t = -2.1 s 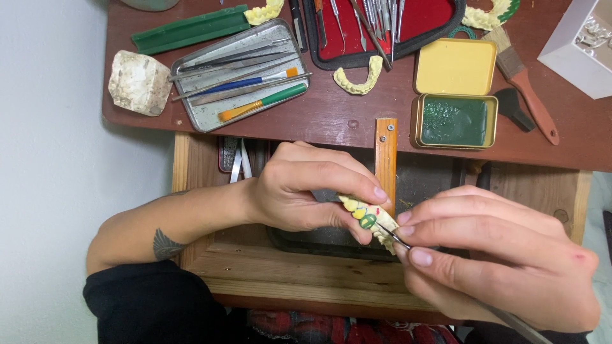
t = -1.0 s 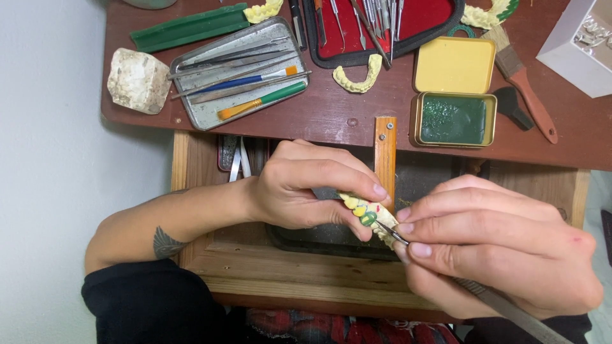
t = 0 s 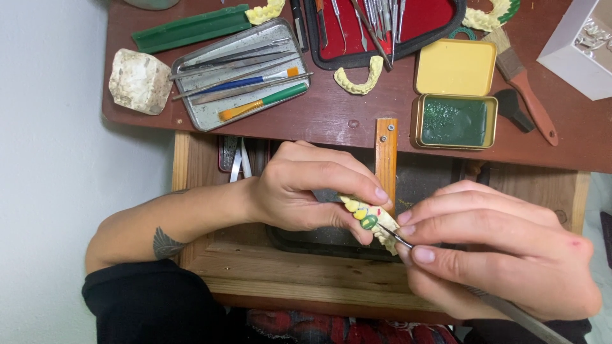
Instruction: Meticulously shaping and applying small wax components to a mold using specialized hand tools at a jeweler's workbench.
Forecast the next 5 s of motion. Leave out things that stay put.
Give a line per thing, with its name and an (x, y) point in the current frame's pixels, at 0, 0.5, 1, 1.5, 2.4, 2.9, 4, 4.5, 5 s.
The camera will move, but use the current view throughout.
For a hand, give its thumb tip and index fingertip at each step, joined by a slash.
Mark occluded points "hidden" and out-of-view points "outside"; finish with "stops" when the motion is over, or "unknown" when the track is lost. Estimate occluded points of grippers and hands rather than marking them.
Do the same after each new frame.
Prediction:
pale yellow plaster dental mold: (378, 221) (378, 221) (378, 221) (379, 221) (379, 225) (375, 243) (377, 240) stops
right hand: (399, 255)/(408, 252) (398, 254)/(406, 250) (397, 253)/(407, 251) (392, 248)/(407, 254) (402, 260)/(417, 252) (425, 266)/(416, 248) (421, 271)/(411, 251) (427, 265)/(412, 249) (407, 261)/(414, 250)

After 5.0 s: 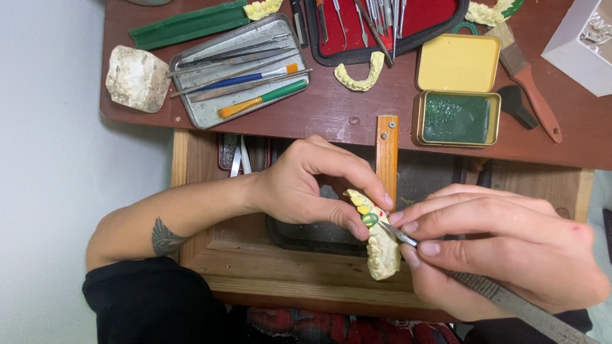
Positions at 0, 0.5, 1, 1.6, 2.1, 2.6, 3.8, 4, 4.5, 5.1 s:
pale yellow plaster dental mold: (379, 237) (380, 245) (380, 246) (374, 218) (364, 205) (362, 210) (363, 207) (364, 205) (365, 204) (380, 195)
flat-handled steel scalpel: (488, 288) (492, 293) (491, 293) (491, 282) (472, 282) (474, 280) (468, 276) (465, 276) (465, 288) (523, 242)
left hand: (362, 238)/(387, 202) (361, 238)/(388, 208) (362, 236)/(388, 208) (359, 243)/(373, 192) (374, 234)/(366, 206) (374, 237)/(366, 203) (373, 227)/(364, 198) (374, 229)/(364, 198) (362, 217)/(366, 197) (375, 228)/(366, 184)
right hand: (407, 262)/(414, 251) (428, 266)/(420, 247) (432, 264)/(417, 243) (440, 257)/(426, 219) (423, 251)/(415, 224) (408, 242)/(418, 238) (409, 252)/(409, 236) (399, 248)/(413, 243) (403, 259)/(404, 243) (472, 230)/(475, 209)

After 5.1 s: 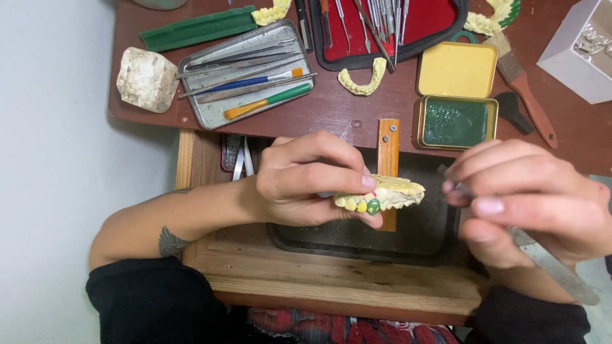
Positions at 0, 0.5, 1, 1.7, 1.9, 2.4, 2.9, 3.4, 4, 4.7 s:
pale yellow plaster dental mold: (384, 193) (391, 161) (403, 154) (475, 159) (527, 171) (534, 230) (523, 191) (525, 223) (538, 215) (525, 224)
small green wax tooth cap: (373, 206) (377, 173) (383, 157) (460, 158) (523, 161) (515, 205) (499, 168) (486, 189) (487, 195) (488, 201)
flat-handled steel scalpel: (521, 237) (493, 195) (503, 196) (601, 233) outside outside outside outside outside outside
left hand: (378, 226)/(371, 182) (379, 187)/(371, 151) (383, 169)/(387, 124) (455, 168)/(455, 161) (531, 191)/(525, 171) (540, 223)/(550, 213) (511, 172)/(511, 165) (512, 204)/(540, 191) (508, 204)/(528, 190) (502, 207)/(509, 192)
right hand: (472, 227)/(475, 207) (406, 173)/(467, 186) (413, 167)/(481, 187) (482, 178)/(566, 224) (519, 199)/outside (587, 217)/outside (569, 185)/outside (524, 304)/(548, 210) (535, 279)/outside (537, 246)/outside

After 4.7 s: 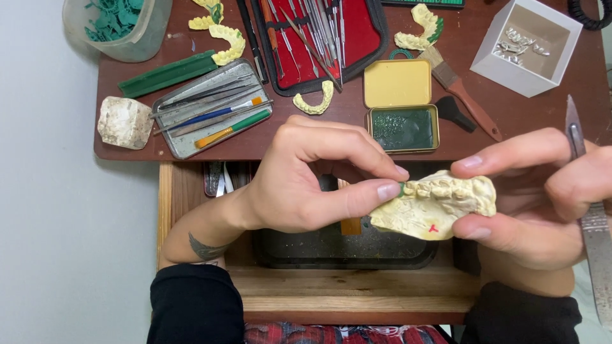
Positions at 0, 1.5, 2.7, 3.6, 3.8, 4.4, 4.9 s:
pale yellow plaster dental mold: (432, 204) (431, 252) (433, 231) (429, 242) (432, 242) (424, 222) (412, 196)
small green wax tooth cap: (402, 189) hidden hidden hidden hidden (400, 206) (403, 212)
flat-handled steel scalpel: (593, 215) hidden (565, 273) (558, 274) (563, 267) (537, 262) (537, 260)
left hand: (395, 190)/(400, 177) (388, 231)/(397, 224) (389, 213)/(400, 201) (393, 214)/(405, 208) (387, 220)/(404, 208) (380, 212)/(382, 211) (378, 213)/(389, 215)
right hand: (457, 225)/(545, 220) (461, 272)/(517, 280) (458, 260)/(491, 267) (454, 271)/(486, 276) (464, 265)/(483, 265) (458, 247)/(505, 253) (435, 237)/(498, 249)

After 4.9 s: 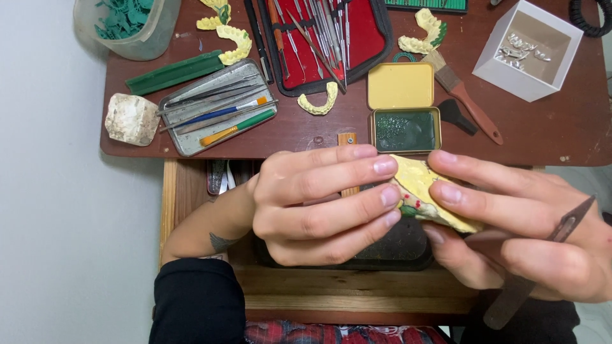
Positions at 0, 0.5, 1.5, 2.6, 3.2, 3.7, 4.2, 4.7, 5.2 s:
pale yellow plaster dental mold: (421, 192) (410, 192) hidden hidden hidden (316, 153) (316, 153) hidden hidden
small green wax tooth cap: (408, 211) (411, 217) hidden (334, 127) (328, 125) (319, 118) (321, 115) (347, 146) (365, 160)
flat-handled steel scalpel: (540, 260) (530, 257) (381, 154) hidden (414, 68) (400, 100) (400, 97) stops
metal needle file: (316, 52) (316, 52) (316, 52) (316, 52) (316, 52) (316, 52) (316, 52) (316, 52) (432, 38)
left hand: (385, 211)/(396, 212) (389, 221)/(401, 227) (349, 136)/(340, 119) (338, 149)/(323, 124) (335, 142)/(317, 122) (327, 138)/(303, 108) (328, 133)/(310, 113) (351, 168)/(336, 135) (367, 181)/(352, 160)
right hand: (439, 236)/(501, 248) (432, 228)/(489, 245) (346, 128)/(374, 133) (353, 96)/(362, 84) (435, 79)/(443, 88) (423, 100)/(430, 86) (347, 87)/(338, 82) (355, 54)/(353, 69) (458, 63)/(459, 57)

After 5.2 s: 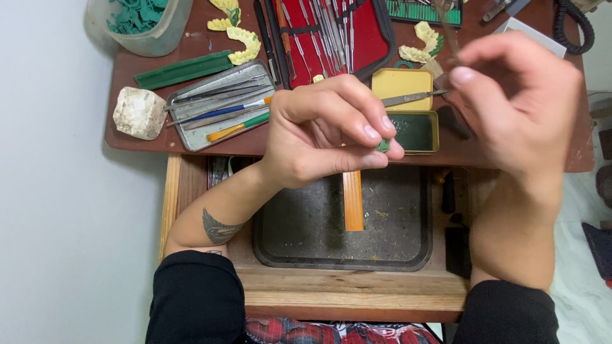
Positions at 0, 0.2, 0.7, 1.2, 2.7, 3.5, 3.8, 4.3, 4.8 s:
small green wax tooth cap: (382, 145) (384, 134) (388, 134) (385, 138) hidden hidden hidden (387, 129) (388, 140)
metal needle file: (448, 33) (494, 68) (430, 127) (417, 117) (419, 110) (422, 109) (426, 108) (469, 98) (448, 125)
left hand: (382, 166)/(372, 143) (384, 151)/(375, 130) (384, 156)/(376, 132) (389, 159)/(371, 132) (393, 154)/(379, 133) (397, 151)/(381, 130) (396, 152)/(381, 130) (392, 145)/(382, 137) (390, 155)/(368, 115)
right hand: (459, 66)/(460, 61) (503, 135)/(508, 104) (475, 133)/(479, 124) (440, 137)/(454, 129) (449, 131)/(464, 126) (449, 127)/(465, 126) (454, 129)/(471, 125) (504, 117)/(521, 109) (482, 145)/(499, 131)

